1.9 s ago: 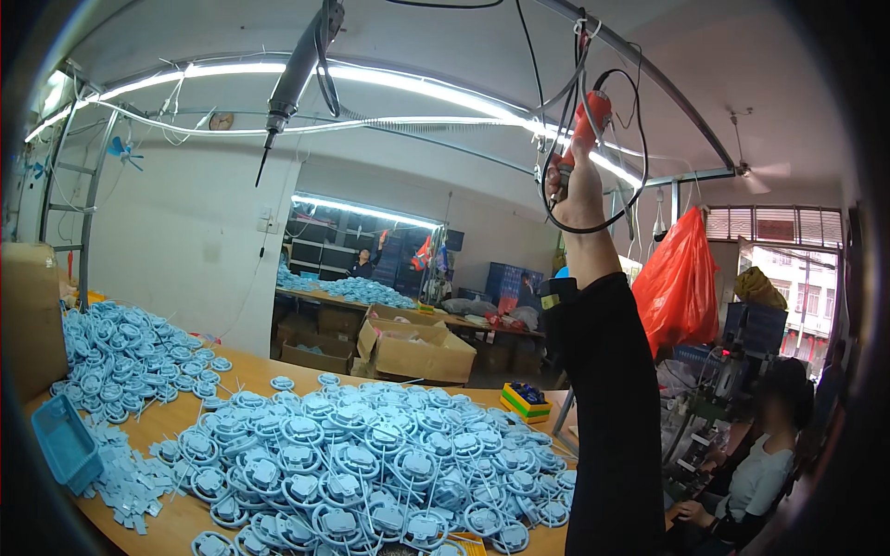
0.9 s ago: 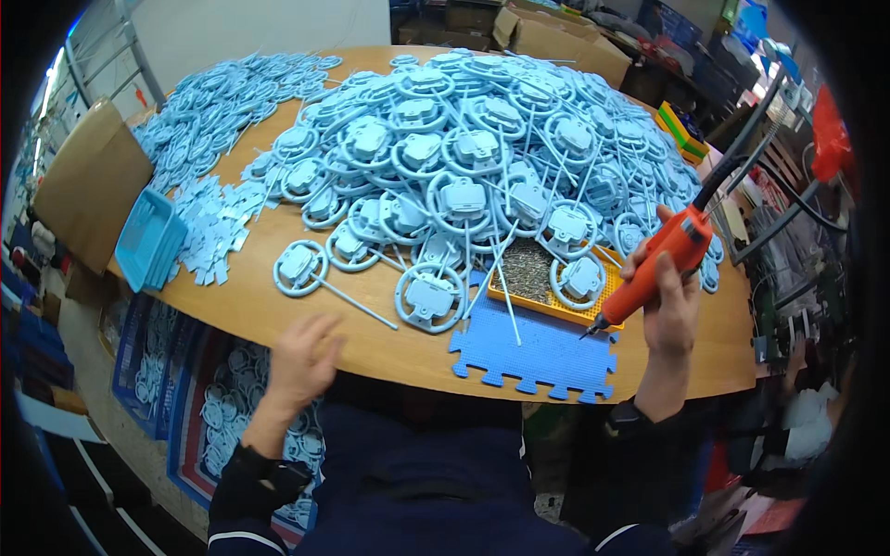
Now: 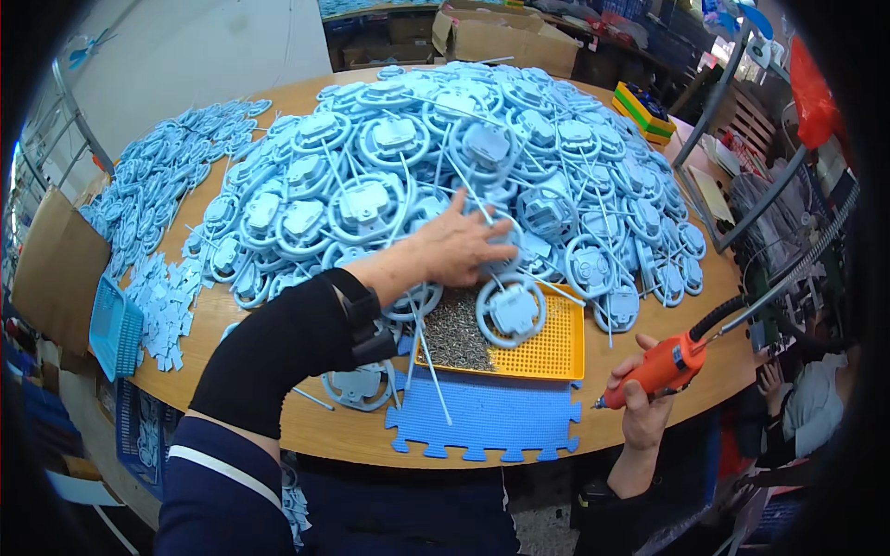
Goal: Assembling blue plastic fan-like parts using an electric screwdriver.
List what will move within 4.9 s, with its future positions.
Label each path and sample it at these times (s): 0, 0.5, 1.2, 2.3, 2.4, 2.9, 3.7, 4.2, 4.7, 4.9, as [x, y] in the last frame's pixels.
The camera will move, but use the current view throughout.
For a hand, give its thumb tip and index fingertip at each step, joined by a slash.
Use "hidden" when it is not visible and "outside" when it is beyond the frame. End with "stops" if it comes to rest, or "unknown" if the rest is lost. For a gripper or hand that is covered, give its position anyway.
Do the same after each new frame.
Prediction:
orange electric screwdriver: [656, 371] [660, 366] [630, 351] [584, 362] stops
yellow tray of screws: [501, 331] [501, 331] [501, 331] [501, 331] [501, 331] [486, 330] [472, 339] [452, 344] [456, 347] [457, 350]
blue plastic wheel with rod: [510, 309] [361, 300] stops
left hand: [471, 266]/[512, 249] [399, 219]/[437, 206] [389, 246]/[411, 231] [445, 361]/[433, 351] [446, 369]/[433, 358] [428, 379]/[408, 375] [408, 390]/[387, 389] [409, 393]/[387, 392] [418, 404]/[397, 401] [412, 408]/[388, 402]
right hand: [625, 381]/[644, 335] [619, 379]/[643, 335] [556, 370]/[601, 323] [594, 498]/[611, 506] [592, 492]/[610, 499] [621, 477]/[638, 484] [548, 505]/[568, 504] [679, 383]/[699, 358] [548, 365]/[544, 349] [546, 379]/[542, 368]

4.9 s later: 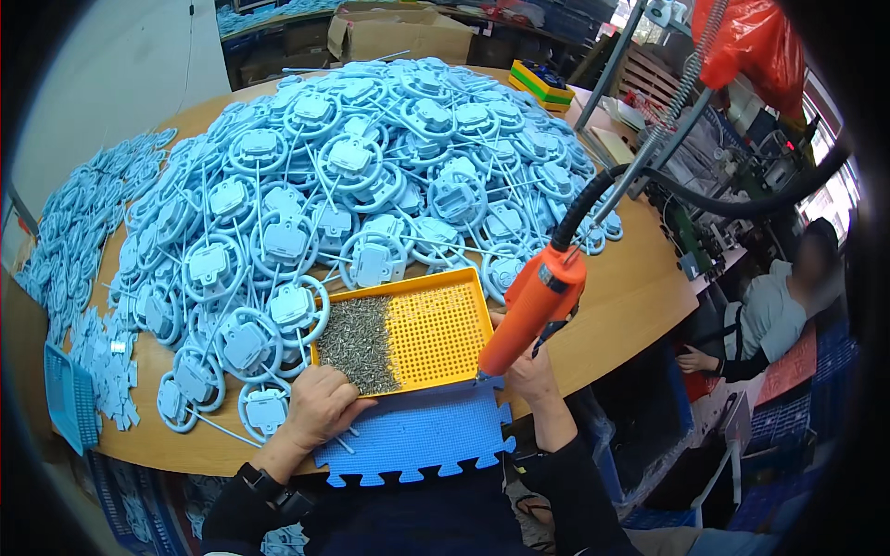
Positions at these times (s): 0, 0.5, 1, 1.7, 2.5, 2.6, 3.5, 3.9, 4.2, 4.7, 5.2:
orange electric screwdriver: [531, 310] [531, 310] [531, 310] [531, 310] [541, 314] [533, 317] [500, 217] stops
yellow tray of screws: [400, 335] [407, 354] [384, 341] [381, 333] [402, 331] [392, 331] [407, 339] stops
blue foam mat: [414, 431] [414, 431] [414, 431] [414, 431] [414, 431] [414, 431] [414, 431] [423, 399] [427, 395] [427, 393] [417, 405]
left hand: [373, 402]/[348, 401] [359, 414]/[331, 410] [370, 403]/[344, 399] [365, 392]/[340, 389] [374, 393]/[353, 392] [368, 392]/[348, 391] [393, 427]/[392, 417] [459, 464]/[488, 425] [447, 461]/[483, 429] [470, 469]/[486, 423] [483, 468]/[500, 428]
right hand: [494, 343]/[488, 335] [489, 310]/[478, 303] [467, 271]/[462, 272] [480, 383]/[490, 368] [506, 354]/[515, 324] [502, 356]/[512, 321] [638, 410]/[676, 399] [615, 421]/[644, 408] [473, 484]/[471, 481] [713, 267]/[723, 245] [577, 311]/[576, 292]

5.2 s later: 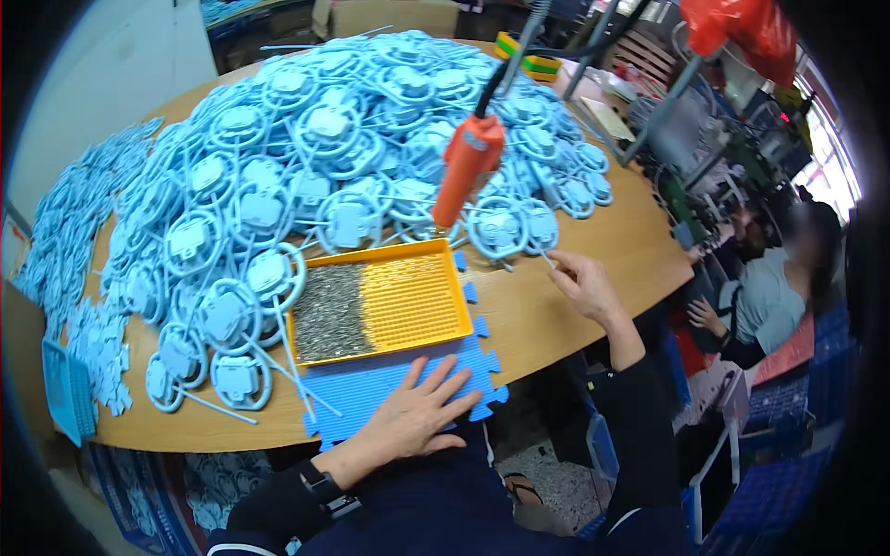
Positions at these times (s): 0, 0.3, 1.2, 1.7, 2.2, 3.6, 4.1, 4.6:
blue plastic wheel with rod: [496, 227] [496, 227] [529, 227] hidden hidden [489, 284] stops
left hand: [463, 437]/[478, 394] [383, 374]/[385, 335] [377, 238]/[396, 201] [372, 211]/[389, 182] [306, 310]/[305, 275] unknown
right hand: [555, 273]/[553, 255] [475, 268]/[469, 253] [465, 249]/[480, 207] [449, 225]/[453, 179] [447, 227]/[448, 186] [787, 286]/[749, 220] [779, 236]/[756, 133] [782, 210]/[756, 61]

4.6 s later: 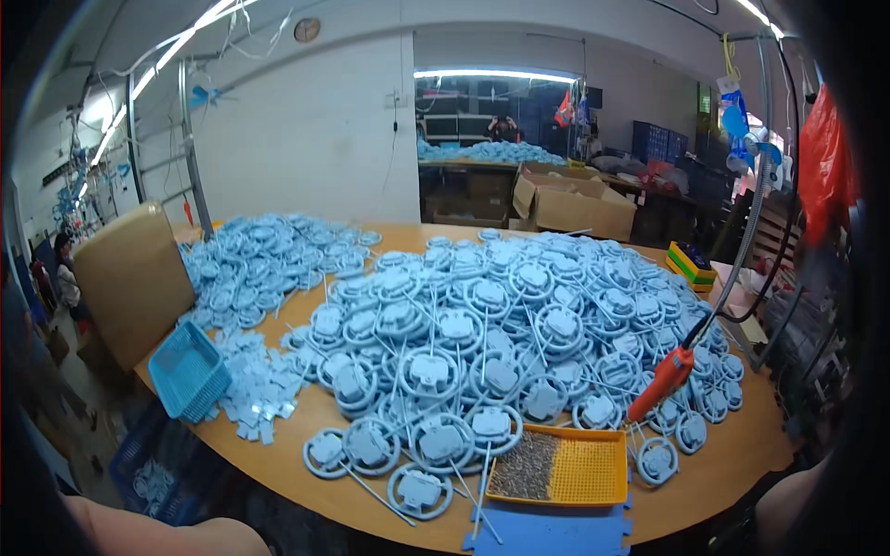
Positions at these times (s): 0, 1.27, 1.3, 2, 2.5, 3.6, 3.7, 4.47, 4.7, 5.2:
blue plastic wheel with rod: [656, 460] [657, 455] [664, 449] [750, 452] [590, 537] [533, 529] [533, 529] [534, 509] [530, 509] [505, 501]
blue plastic wheel with rod: hidden hidden hidden [658, 427] [658, 427] [624, 532] [611, 532] [588, 506] [586, 506] [558, 505]
right hand: [827, 380]/[823, 300] [658, 470]/[666, 448] [666, 465]/[672, 447] [778, 444]/[770, 445] [609, 526]/[599, 518] [615, 548]/[621, 524] [599, 548]/[607, 525] [574, 511]/[598, 487] [579, 522]/[604, 488] [610, 506]/[625, 476]

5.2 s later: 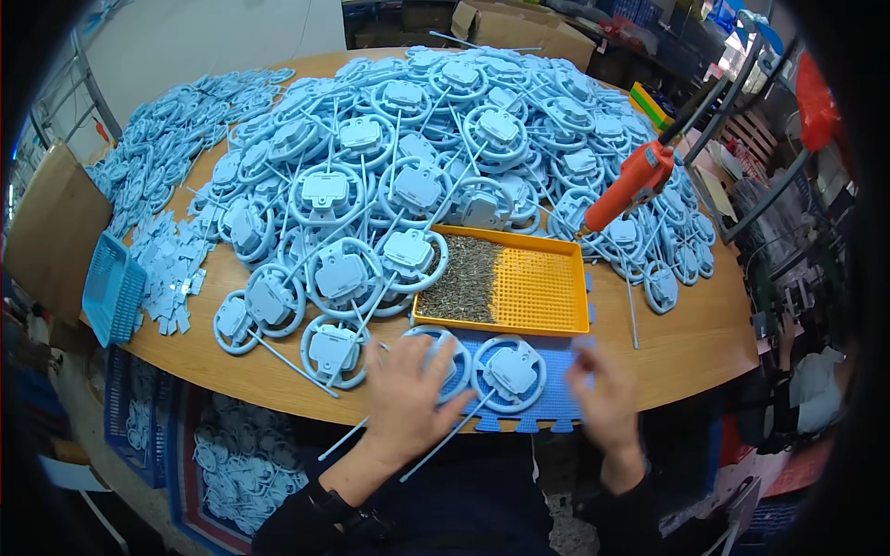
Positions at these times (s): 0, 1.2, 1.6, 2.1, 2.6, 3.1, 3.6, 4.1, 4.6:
orange electric screwdriver: [630, 185] [638, 210] [640, 201] [636, 202] [633, 206] [642, 211] [596, 289] [577, 282] [626, 221]
blue plastic wheel with rod: [412, 254] [419, 254] [403, 256] [433, 258] [473, 358] [367, 248] [386, 297] stops
left hand: [472, 398]/[456, 344] [434, 284]/[411, 237] [407, 278]/[385, 239] [421, 298]/[401, 244] [466, 414]/[459, 350] [352, 289]/[334, 230] [506, 403]/[489, 353] unknown
right hand: [569, 376]/[586, 337] [628, 256]/[606, 229] [623, 230]/[612, 217] [625, 219]/[610, 219] [621, 218]/[609, 220] [626, 217]/[619, 217] [628, 344]/[579, 313] [585, 346]/[559, 316] [633, 246]/[610, 233]

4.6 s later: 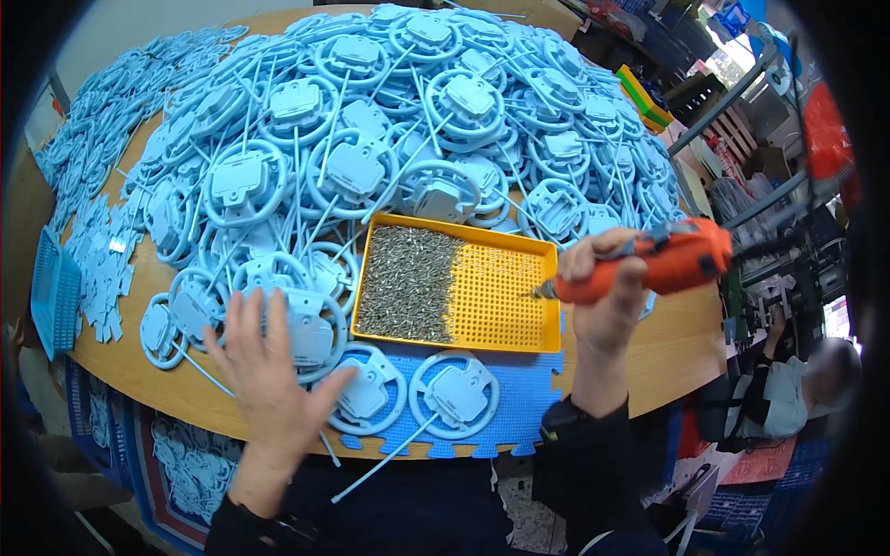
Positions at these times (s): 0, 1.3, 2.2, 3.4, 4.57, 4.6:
orange electric screwdriver: [642, 264] [644, 304] [469, 399] [625, 501] [598, 522] [607, 532]
blue plastic wheel with rod: [303, 334] [310, 416] [327, 408] [298, 467] stops
left hand: [353, 374]/[296, 305] [366, 418]/[338, 351] [389, 428]/[368, 366] [409, 439]/[401, 433] [419, 473]/[416, 446] [414, 468]/[408, 433]
right hand: [629, 274]/[597, 246] [672, 330]/[590, 260] [417, 488]/[396, 366] [665, 550]/[564, 473] outside/[548, 499] outside/[550, 497]

